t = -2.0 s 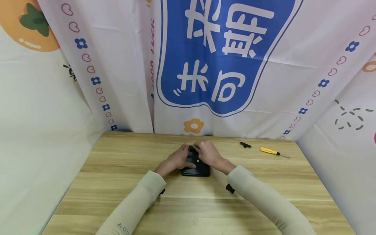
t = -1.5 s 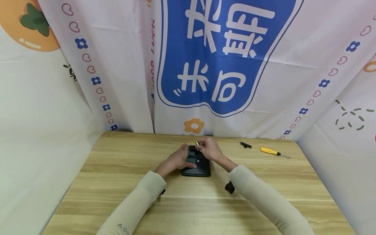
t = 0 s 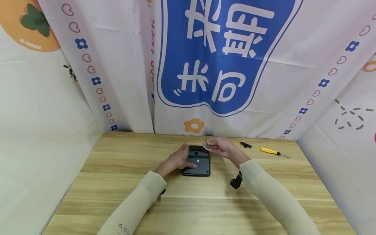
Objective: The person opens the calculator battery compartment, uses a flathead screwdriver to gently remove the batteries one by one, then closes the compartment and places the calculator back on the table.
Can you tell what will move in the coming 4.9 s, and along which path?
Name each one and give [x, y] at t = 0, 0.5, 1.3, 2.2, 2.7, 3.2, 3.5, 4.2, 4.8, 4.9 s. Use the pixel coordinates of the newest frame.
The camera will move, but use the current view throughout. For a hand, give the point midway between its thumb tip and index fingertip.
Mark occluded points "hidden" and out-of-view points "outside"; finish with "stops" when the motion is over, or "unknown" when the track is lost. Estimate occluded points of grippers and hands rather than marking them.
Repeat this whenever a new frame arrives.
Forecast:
green and gold battery: [208, 144] [215, 143] [232, 139] [250, 136] [259, 137] [262, 137] [261, 136] [256, 139] [255, 143] [255, 143]
right hand: [201, 142] [209, 141] [225, 137] [244, 134] [253, 135] [255, 136] [255, 137] [251, 140] stops

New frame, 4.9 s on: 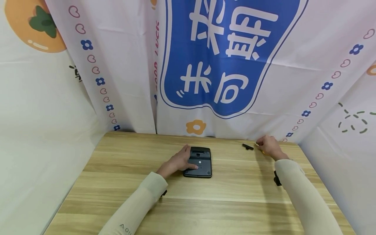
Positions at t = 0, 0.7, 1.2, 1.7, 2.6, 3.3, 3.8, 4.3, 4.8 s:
right hand: [252, 145] [251, 146] [252, 142] [245, 142] [240, 147] [239, 146] [238, 145] [239, 144] [240, 143]

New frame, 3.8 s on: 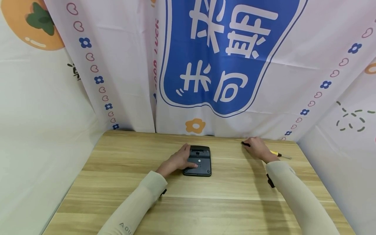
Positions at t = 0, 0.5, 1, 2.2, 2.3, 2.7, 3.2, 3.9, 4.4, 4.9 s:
black battery compartment cover: [246, 144] [247, 142] [247, 141] [245, 143] [245, 143] [242, 144] [237, 144] [229, 145] [223, 146] [218, 148]
right hand: [237, 144] [238, 143] [239, 141] [239, 140] [239, 140] [236, 141] [231, 141] [223, 142] [218, 143] [213, 144]

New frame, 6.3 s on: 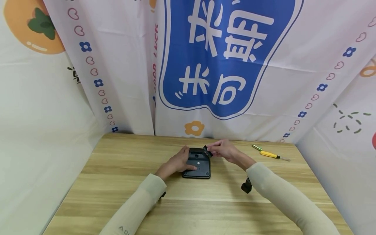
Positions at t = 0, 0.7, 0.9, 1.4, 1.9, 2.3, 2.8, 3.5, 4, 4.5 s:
black battery compartment cover: [207, 151] [203, 149] [201, 149] [198, 150] [198, 151] [196, 152] [194, 151] [194, 152] [195, 152] hidden
right hand: [202, 148] [197, 148] [196, 148] [192, 150] [189, 152] stops

